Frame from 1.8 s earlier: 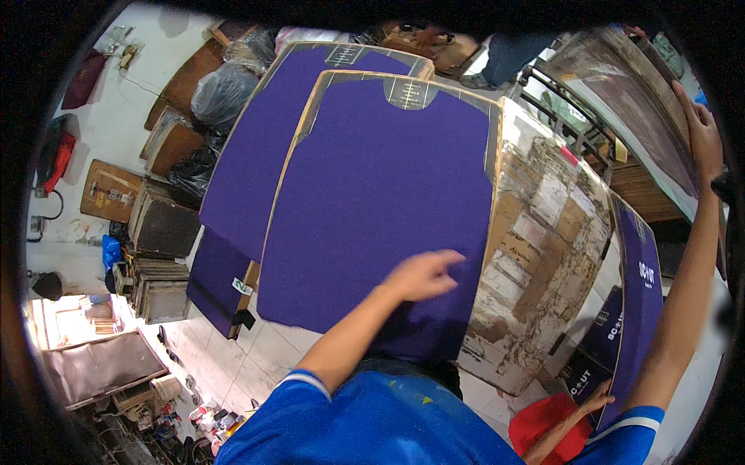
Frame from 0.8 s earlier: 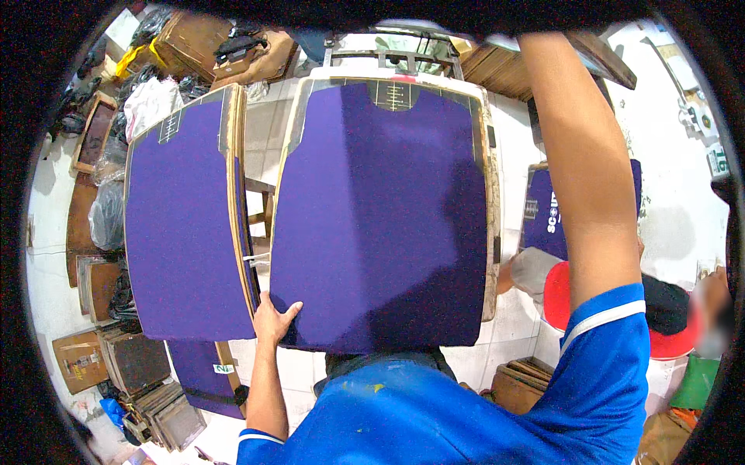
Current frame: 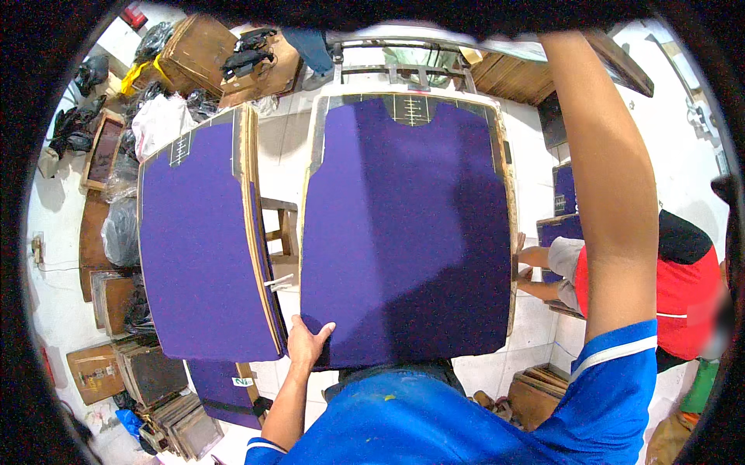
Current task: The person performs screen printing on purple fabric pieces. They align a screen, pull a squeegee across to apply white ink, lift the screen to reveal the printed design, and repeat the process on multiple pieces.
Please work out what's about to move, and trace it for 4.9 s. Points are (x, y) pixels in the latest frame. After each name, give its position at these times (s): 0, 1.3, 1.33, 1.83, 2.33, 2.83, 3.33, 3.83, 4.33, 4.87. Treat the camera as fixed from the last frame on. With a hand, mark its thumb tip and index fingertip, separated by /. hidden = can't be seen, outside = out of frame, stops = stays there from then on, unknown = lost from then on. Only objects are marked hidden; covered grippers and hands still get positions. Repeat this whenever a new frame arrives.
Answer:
hinged screen printing frame: (605, 52) (429, 159) (426, 161) (431, 156) (430, 153) (429, 156) (431, 159) (430, 159) (428, 156) (431, 147)
wooden-handled squeegee: hidden (422, 198) (422, 199) (420, 184) (419, 170) (423, 199) (424, 188) (425, 182) (414, 126) (435, 198)
left hand: (333, 326)/(301, 320) (369, 242)/(375, 248) (369, 246)/(374, 253) (382, 246)/(340, 211) (382, 245)/(342, 210) (382, 246)/(341, 211) (380, 251)/(354, 217) (372, 251)/(358, 229) (372, 252)/(334, 199) (372, 237)/(315, 180)
right hand: outside (415, 207)/(423, 196) (415, 208)/(421, 197) (425, 183)/(417, 177) (421, 170)/(411, 163) (427, 205)/(416, 197) (425, 191)/(416, 185) (426, 185)/(417, 178) (409, 131)/(408, 116) (432, 213)/(431, 189)

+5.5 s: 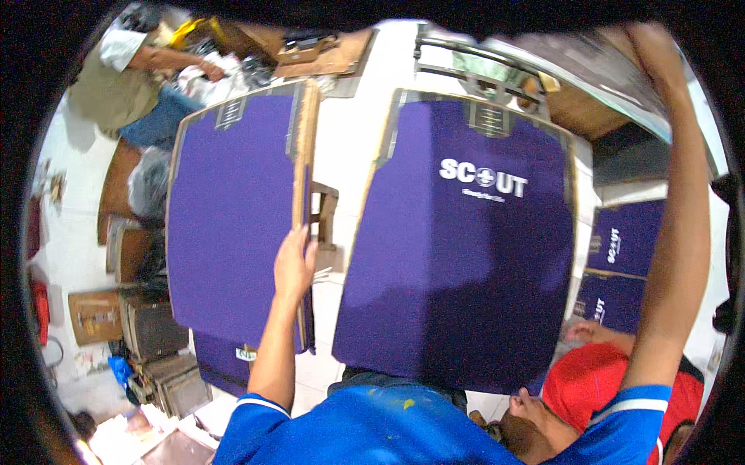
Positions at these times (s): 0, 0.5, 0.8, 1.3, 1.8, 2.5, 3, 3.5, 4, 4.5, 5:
hinged screen printing frame: (588, 67) (544, 55) (540, 49) (542, 40) (609, 83) (704, 176) (701, 155) (624, 88) (557, 131) (495, 183) (499, 182)
wooden-handled squeegee: (553, 130) (577, 46) (583, 4) outside hidden hidden hidden hidden (569, 98) (488, 227) (487, 201)
purple fabric on board: (235, 215) (239, 222) (239, 221) (321, 256) (348, 247) (453, 258) (457, 252) (458, 248) (479, 255) stops
left hand: (319, 243)/(306, 223) (298, 297)/(293, 277) (311, 282)/(308, 283) (252, 333)/(236, 335) (262, 354)/(262, 365) (354, 336)/(326, 323) (361, 334)/(331, 323) (367, 329)/(334, 317) (439, 253)/(415, 209) (407, 268)/(396, 265) (434, 261)/(395, 215)
right hand: outside/(633, 31) outside/(629, 28) (591, 0)/(608, 22) (586, 0)/(609, 27) outside/(618, 33) outside/(609, 25) outside/(612, 25) outside/(621, 22) (563, 103)/(595, 113) (484, 234)/(482, 218) (490, 202)/(481, 196)

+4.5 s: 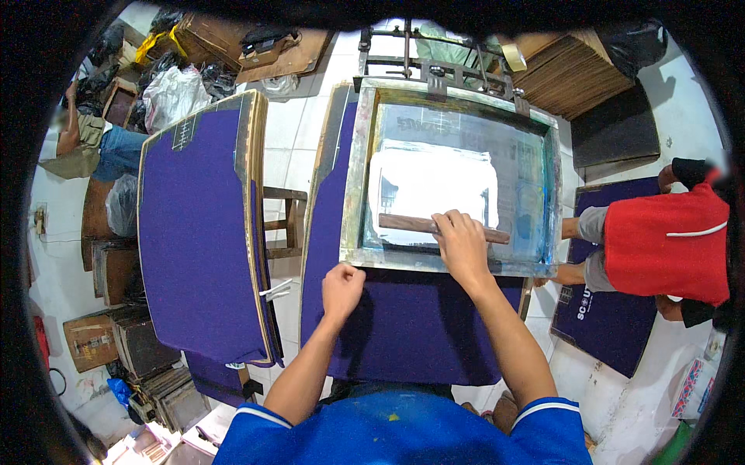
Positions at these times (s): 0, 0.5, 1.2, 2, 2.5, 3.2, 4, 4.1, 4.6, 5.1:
hinged screen printing frame: (452, 178) (456, 176) (455, 178) (455, 180) (454, 180) (458, 176) (523, 60) (519, 34) (508, 4) (482, 11)
wooden-handled squeegee: (443, 228) (442, 199) (447, 149) (440, 221) (445, 208) (445, 164) (541, 19) outside outside outside
left hand: (364, 275)/(354, 272) (390, 267)/(344, 222) unknown
right hand: (441, 235)/(436, 218) (445, 199)/(435, 193) (447, 149)/(438, 143) (441, 225)/(432, 216) (445, 212)/(441, 201) (447, 166)/(441, 163) (506, 9)/(569, 28) outside/(572, 6) outside outside

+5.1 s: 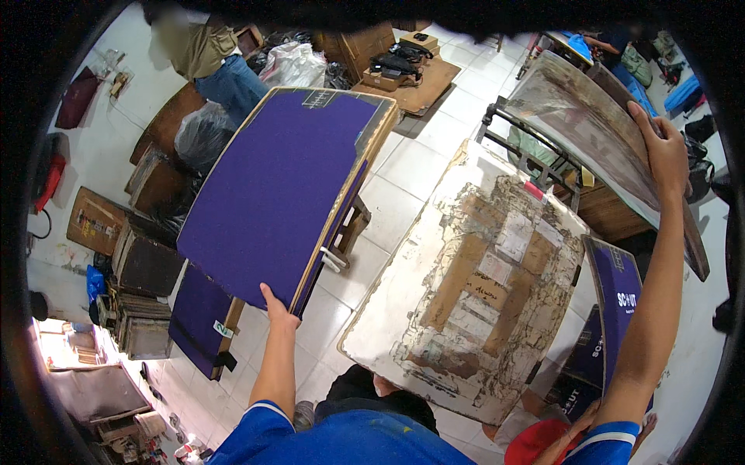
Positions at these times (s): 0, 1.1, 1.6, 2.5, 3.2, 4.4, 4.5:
hinged screen printing frame: (594, 139) (589, 142) (588, 145) (588, 138) (607, 162) (691, 258) (692, 256)
purple fabric on board: (283, 192) (280, 202) (281, 205) (283, 196) (355, 253) (462, 299) (464, 300)
left hand: (260, 282)/(282, 282) (266, 294)/(286, 298) (312, 332)/(301, 315) (310, 283)/(313, 273) (407, 328)/(416, 305) (357, 325)/(338, 303) (359, 329)/(338, 308)
right hand: (633, 107)/(648, 136) (631, 116)/(647, 140) (635, 122)/(649, 130) (633, 117)/(642, 121) (636, 110)/(648, 117) (621, 99)/(643, 129) (621, 98)/(642, 130)

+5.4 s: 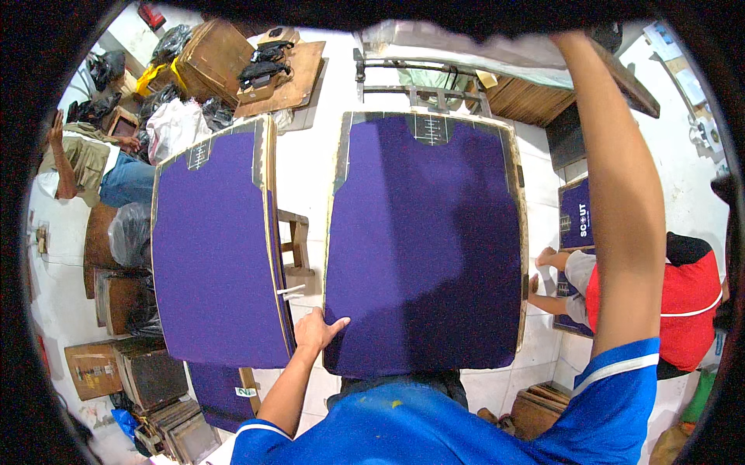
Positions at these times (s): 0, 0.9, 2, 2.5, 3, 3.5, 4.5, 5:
hinged screen printing frame: (518, 56) (447, 178) hidden (449, 180) (451, 184) (448, 179) (449, 102) (458, 69)
wooden-handled squeegee: hidden (441, 213) (442, 184) (439, 158) (442, 222) (446, 217) (479, 72) hidden
left hand: (347, 323)/(318, 320) (379, 261)/(358, 251) unknown
right hand: outside/(523, 2) (442, 217)/(438, 207) (445, 184)/(435, 177) (440, 166)/(433, 160) (442, 228)/(436, 220) (445, 220)/(441, 207) (501, 82)/(521, 67) unknown

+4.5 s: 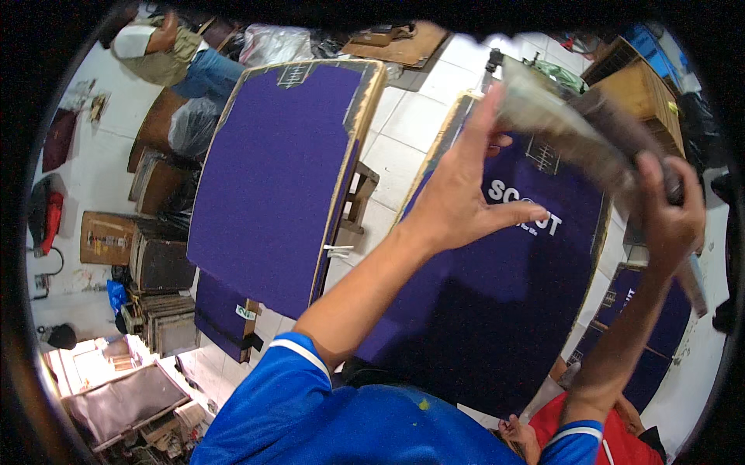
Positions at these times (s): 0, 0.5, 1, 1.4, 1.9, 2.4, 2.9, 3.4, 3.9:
hinged screen printing frame: (588, 151) (605, 120) (617, 96) (647, 135) (683, 196) (725, 268) hidden (661, 137) (546, 215)
wooden-handled squeegee: (629, 139) hidden hidden hidden hidden hidden hidden hidden (528, 246)
purple fabric on board: (279, 180) (276, 187) (289, 186) (374, 237) (411, 243) (476, 264) (480, 263) (488, 259) (468, 301)
left hand: (532, 220)/(487, 89) (319, 265)/(312, 241) (360, 255)/(352, 255) (291, 288)/(270, 284) (295, 303)/(287, 311) (367, 311)/(347, 285) (373, 316)/(349, 293) (383, 303)/(357, 281) (461, 260)/(465, 262)

